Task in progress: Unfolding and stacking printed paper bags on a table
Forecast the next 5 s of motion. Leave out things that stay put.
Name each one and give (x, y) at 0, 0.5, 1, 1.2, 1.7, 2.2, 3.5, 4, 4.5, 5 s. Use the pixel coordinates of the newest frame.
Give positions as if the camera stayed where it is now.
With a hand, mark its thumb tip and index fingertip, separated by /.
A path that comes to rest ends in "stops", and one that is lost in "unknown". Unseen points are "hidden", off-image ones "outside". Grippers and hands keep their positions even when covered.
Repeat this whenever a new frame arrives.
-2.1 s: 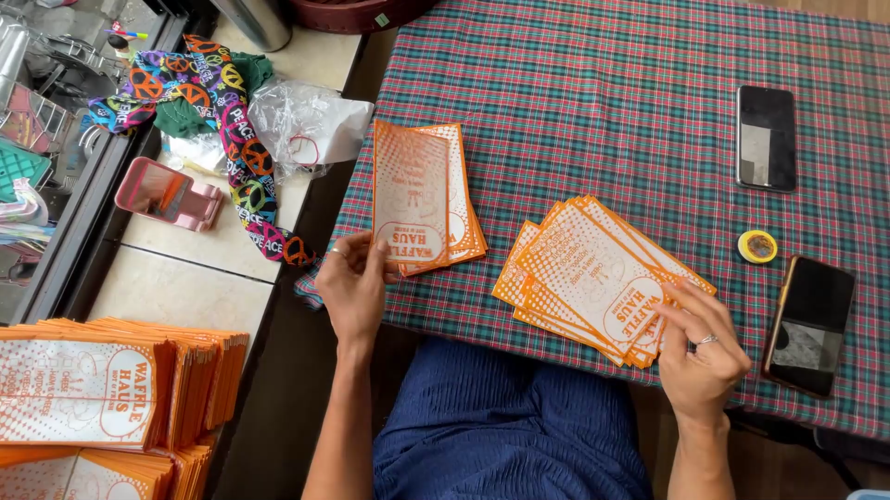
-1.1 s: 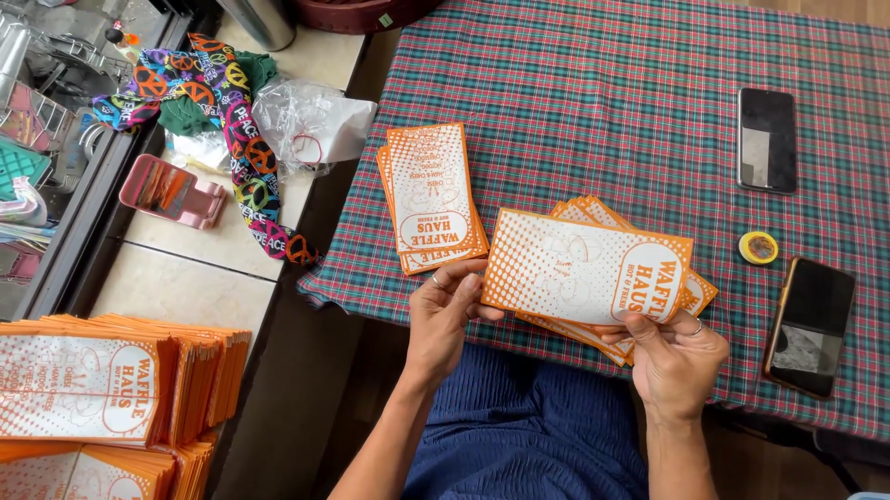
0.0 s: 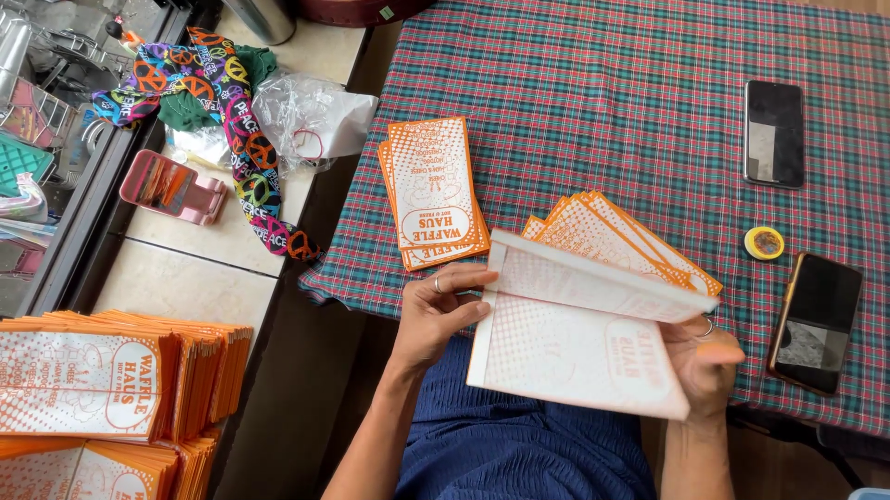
orange and white printed paper bag: (584, 322) (582, 320) (574, 331) (569, 331) (446, 275) (537, 322) (567, 338) (599, 266) (608, 275) (608, 275)
orange and white printed paper bag: hidden hidden hidden hidden (645, 290) (608, 241) hidden hidden hidden hidden
orange and white printed paper bag: (431, 182) (431, 182) (431, 182) (431, 182) (431, 182) (431, 182) (431, 182) (421, 185) (491, 228) (515, 301)
left hand: (490, 308)/(491, 276) (501, 297)/(501, 269) (500, 296)/(502, 290) (490, 292)/(494, 287) (379, 264)/(379, 261) (460, 291)/(461, 276) (490, 302)/(490, 282) (396, 221)/(387, 226) (480, 293)/(467, 301) (516, 353)/(503, 351)
right hand: (735, 351)/(649, 295) (637, 316)/(653, 305) (644, 322)/(662, 308) (643, 321)/(671, 280) (721, 296)/(751, 286) (650, 327)/(638, 289) (627, 330)/(645, 309) (679, 296)/(644, 283) (541, 316)/(552, 281) (578, 354)/(555, 340)

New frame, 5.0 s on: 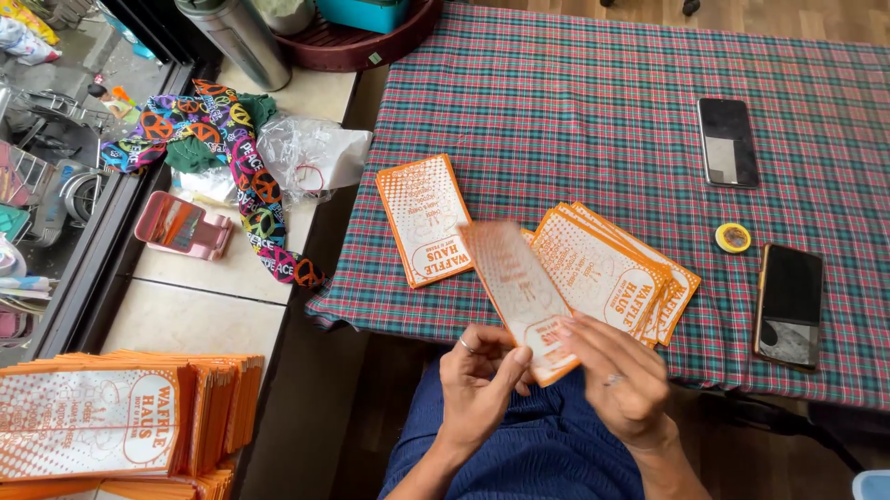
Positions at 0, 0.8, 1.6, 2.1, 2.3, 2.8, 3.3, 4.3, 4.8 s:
orange and white printed paper bag: (521, 299) (615, 379) (589, 334) (436, 286) (462, 295) (592, 327) (534, 306) (444, 273) (614, 304)
orange and white printed paper bag: hidden hidden hidden (611, 290) (593, 276) (589, 243) hidden hidden hidden
orange and white printed paper bag: hidden hidden hidden hidden hidden hidden (582, 309) (586, 282) (579, 244)
left hand: (526, 350)/(513, 350) (499, 343)/(500, 353) (498, 312)/(501, 329) (354, 289)/(363, 292) (374, 296)/(382, 305) (496, 308)/(503, 308) (476, 301)/(471, 268) (358, 294)/(357, 285) (426, 269)/(426, 262)
right hand: (583, 343)/(561, 332) (725, 405)/(641, 333) (639, 324)/(655, 292) (692, 291)/(696, 288) (663, 296)/(644, 298) (635, 320)/(651, 303) (650, 306)/(663, 289) (667, 299)/(639, 297) (663, 325)/(676, 297)

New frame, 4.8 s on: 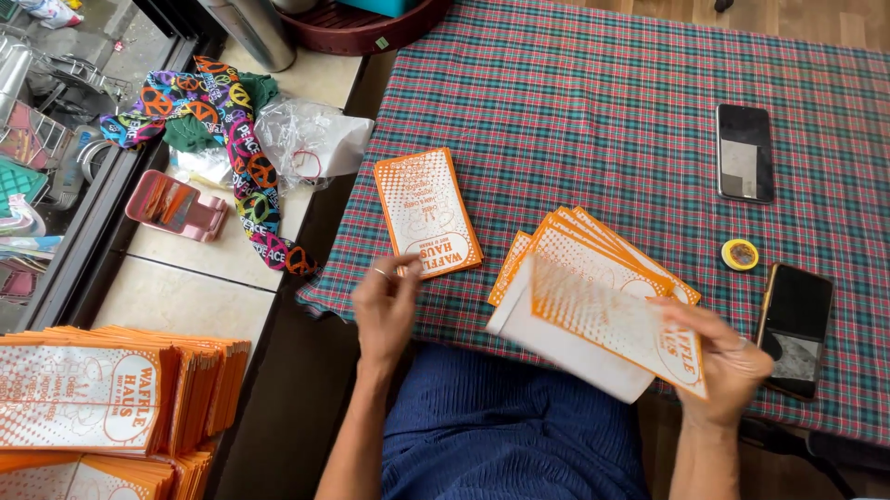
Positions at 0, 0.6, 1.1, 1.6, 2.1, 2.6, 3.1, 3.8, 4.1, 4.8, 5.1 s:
orange and white printed paper bag: (598, 326) (582, 289) hidden hidden hidden hidden hidden hidden hidden hidden hidden
orange and white printed paper bag: (424, 212) (410, 207) (542, 285) (560, 299) (559, 304) (570, 321) (549, 352) (515, 336) (402, 292) (528, 334) (409, 292)
orange and white printed paper bag: hidden hidden hidden hidden hidden hidden hidden (579, 336) (603, 288) (579, 239) hidden
orange and white printed paper bag: hidden hidden hidden hidden hidden hidden hidden hidden hidden (588, 339) (596, 286)
left hand: (417, 267)/(419, 259) (394, 266)/(387, 264) (445, 285)/(433, 261) (470, 300)/(481, 287) (459, 288)/(466, 309) (469, 302)/(473, 313) (479, 311)/(481, 323) (447, 299)/(448, 308) (337, 282)/(341, 301) (463, 302)/(464, 314) (346, 283)/(354, 291)
right hand: (658, 340)/(674, 311) (622, 307)/(611, 299) (603, 325)/(615, 318) (614, 338)/(634, 327) (613, 355)/(635, 335) (627, 367)/(652, 344) (640, 362)/(639, 325) (650, 315)/(661, 306) (672, 306)/(665, 311) (644, 317)/(659, 303) (657, 311)/(650, 311)

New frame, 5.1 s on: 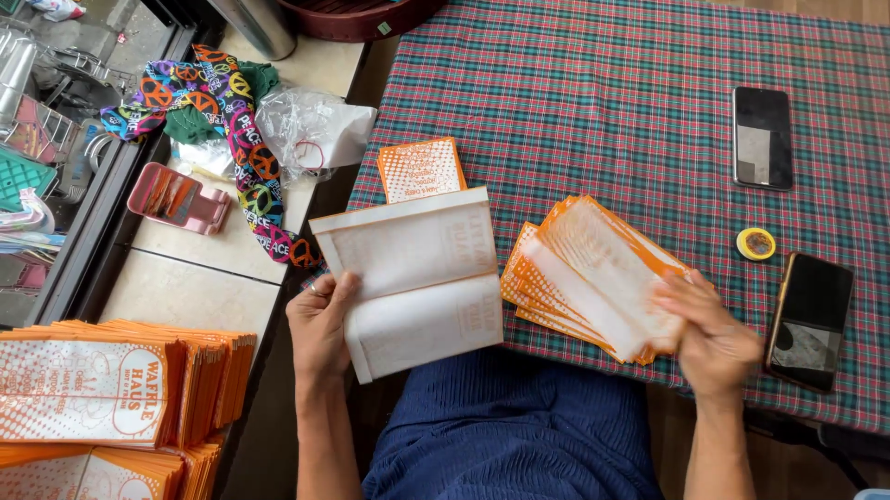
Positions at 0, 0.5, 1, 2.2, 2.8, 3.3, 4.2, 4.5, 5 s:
orange and white printed paper bag: (414, 285) (565, 329) (597, 267) (598, 243) (598, 243) hidden hidden hidden hidden
orange and white printed paper bag: (606, 278) (586, 232) hidden hidden hidden hidden hidden hidden hidden
orange and white printed paper bag: (420, 169) (420, 169) (410, 209) (544, 335) (547, 349) (413, 292) (449, 297) (445, 305) (615, 270)
orange and white printed paper bag: hidden hidden hidden hidden hidden (618, 275) (569, 225) hidden hidden
orange and white printed paper bag: hidden hidden hidden hidden hidden hidden (649, 304) (602, 265) hidden
left hand: (351, 275)/(358, 283) (472, 283)/(480, 278) (387, 243)/(382, 245) (482, 335)/(491, 296) (480, 301)/(484, 308) (350, 279)/(355, 291) (390, 282)/(397, 282) (385, 285)/(392, 288) (416, 252)/(402, 249)
right hand: (670, 304)/(662, 304) (629, 315)/(645, 296) (683, 304)/(650, 294) (604, 355)/(624, 328) (621, 325)/(636, 309) (690, 299)/(668, 303) (725, 302)/(753, 288) (667, 305)/(634, 297) (689, 298)/(714, 287)

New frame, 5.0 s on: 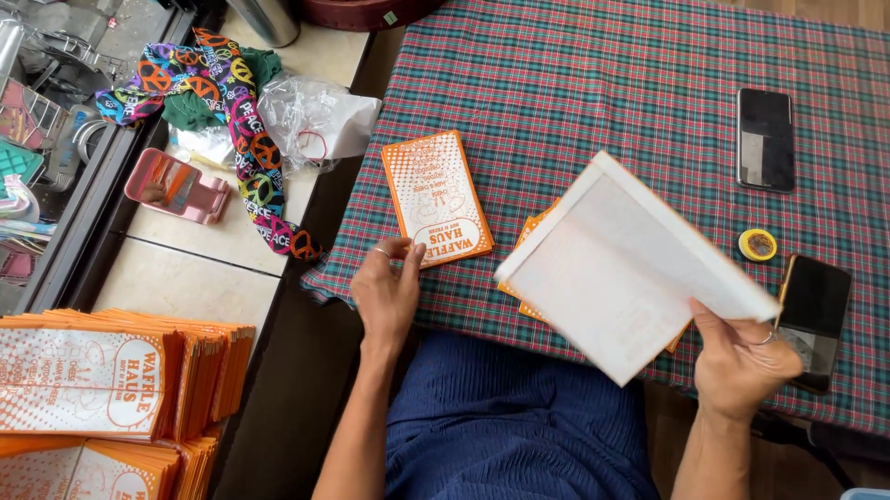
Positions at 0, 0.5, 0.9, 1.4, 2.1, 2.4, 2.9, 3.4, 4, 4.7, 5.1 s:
orange and white printed paper bag: (626, 268) (611, 257) (608, 235) (608, 235) (608, 235) (608, 235) (608, 235) hidden hidden hidden hidden
orange and white printed paper bag: (434, 197) (416, 191) (550, 258) (578, 297) (584, 322) (561, 337) (556, 342) (435, 287) (556, 338) (490, 303) (614, 276)
orange and white printed paper bag: hidden hidden hidden hidden hidden hidden hidden (609, 263) (598, 226) hidden hidden
left hand: (421, 246)/(406, 243) (403, 242)/(392, 247) (468, 292)/(474, 295) (467, 283)/(483, 287) (498, 325)/(499, 311) (488, 299)/(488, 303) (482, 295)/(487, 298) (365, 269)/(371, 277) (480, 292)/(489, 292) (422, 283)/(429, 285) (425, 261)/(430, 263)
right hand: (694, 297)/(720, 287) (659, 291)/(649, 282) (592, 313)/(591, 307) (615, 327)/(625, 316) (620, 330)/(635, 314) (670, 348)/(645, 308) (631, 323)/(643, 306) (674, 299)/(658, 305) (632, 324)/(653, 298) (652, 305)/(641, 299) (681, 302)/(710, 287)

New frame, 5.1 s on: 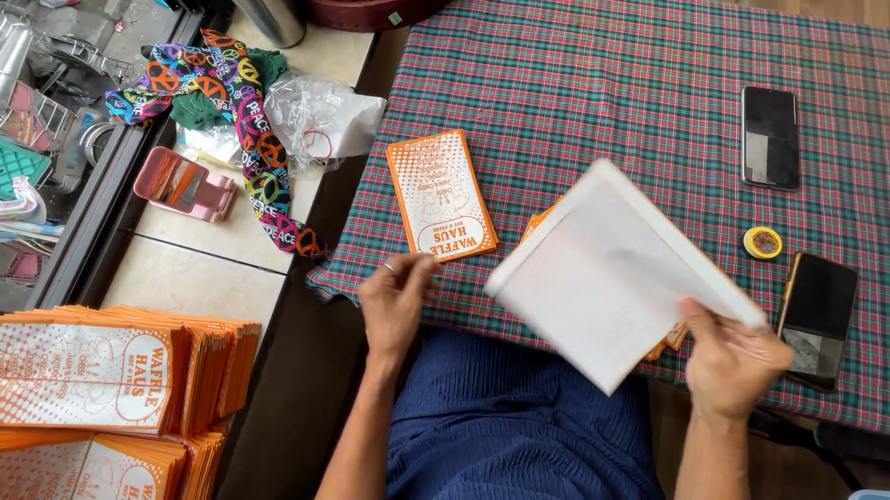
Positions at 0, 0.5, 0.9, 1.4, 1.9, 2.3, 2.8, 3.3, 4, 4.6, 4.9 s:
orange and white printed paper bag: (619, 274) (605, 262) (604, 218) (604, 218) (604, 218) (604, 218) (604, 218) hidden hidden hidden hidden
orange and white printed paper bag: (439, 194) (413, 194) (472, 225) (573, 292) (603, 307) (593, 307) (595, 310) (528, 281) (580, 306) (428, 243) (511, 278)
orange and white printed paper bag: hidden hidden hidden hidden hidden hidden hidden (611, 314) (599, 217) hidden hidden
left hand: (430, 259)/(435, 262) (399, 245)/(396, 251) (503, 312)/(495, 311) (479, 283)/(511, 288) (513, 307)/(518, 308) (501, 291)/(500, 304) (504, 291)/(502, 299) (452, 277)/(458, 277) (490, 290)/(495, 293) (350, 260)/(357, 271) (429, 276)/(432, 281)
right hand: (686, 300)/(715, 285) (672, 299)/(645, 285) (566, 300)/(547, 285) (643, 308)/(657, 311) (652, 321)/(661, 307) (637, 316)/(654, 299) (641, 316)/(656, 306) (675, 292)/(686, 282) (618, 311)/(640, 296) (708, 283)/(697, 281) (664, 293)/(656, 274)

